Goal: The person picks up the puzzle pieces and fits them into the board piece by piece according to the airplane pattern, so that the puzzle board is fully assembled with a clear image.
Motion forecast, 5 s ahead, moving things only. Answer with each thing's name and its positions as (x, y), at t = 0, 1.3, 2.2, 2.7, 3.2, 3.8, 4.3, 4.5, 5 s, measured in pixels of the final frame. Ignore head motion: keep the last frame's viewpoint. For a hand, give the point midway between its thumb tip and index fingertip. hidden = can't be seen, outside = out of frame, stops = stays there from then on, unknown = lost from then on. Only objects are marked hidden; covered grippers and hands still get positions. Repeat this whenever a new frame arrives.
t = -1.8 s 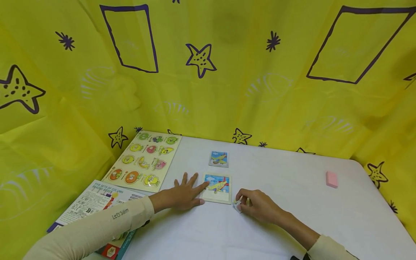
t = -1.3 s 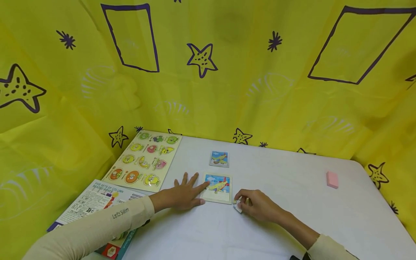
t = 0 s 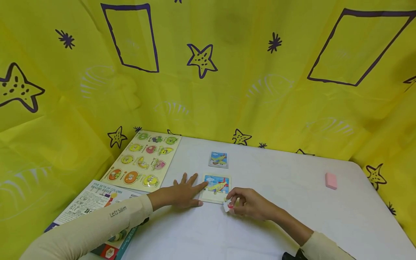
white and red puzzle piece: (228, 206) (212, 196) (209, 195) stops
right hand: (232, 208) (218, 196) (213, 196) (212, 196) stops

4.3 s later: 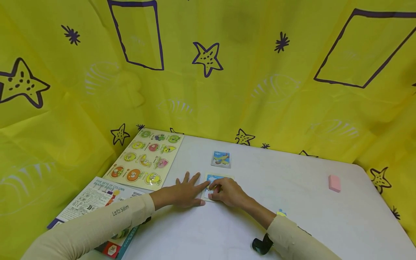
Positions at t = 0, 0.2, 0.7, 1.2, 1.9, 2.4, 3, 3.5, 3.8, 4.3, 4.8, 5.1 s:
yellow, red and gray puzzle piece: hidden hidden hidden hidden (264, 216) (264, 214) (264, 213) (263, 214) (261, 213) (251, 208) (241, 204) (238, 201)
right hand: (212, 194) (212, 194) (212, 194) (221, 191) (258, 203) (267, 215) (268, 218) (265, 218) (263, 218) (255, 215) (243, 207) (241, 208)

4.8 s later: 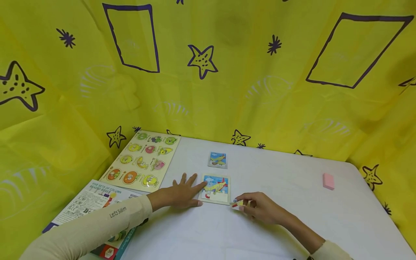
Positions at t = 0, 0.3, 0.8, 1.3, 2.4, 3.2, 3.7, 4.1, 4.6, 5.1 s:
yellow, red and gray puzzle piece: (238, 204) (234, 201) (227, 199) (218, 194) stops
right hand: (240, 207) (238, 207) (230, 202) (222, 196) (218, 198) stops

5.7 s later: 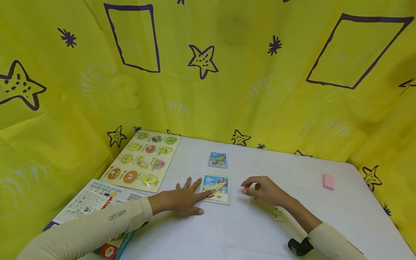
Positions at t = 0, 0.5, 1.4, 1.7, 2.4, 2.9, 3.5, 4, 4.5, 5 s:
yellow and blue puzzle piece: (278, 214) (278, 214) (279, 213) (278, 213) (269, 211) (256, 209) (236, 201) (225, 194) (224, 195) (222, 194)
right hand: (246, 192) (272, 205) (280, 216) (279, 214) (271, 212) (257, 210) (240, 204) (229, 198) (227, 197) (225, 197)

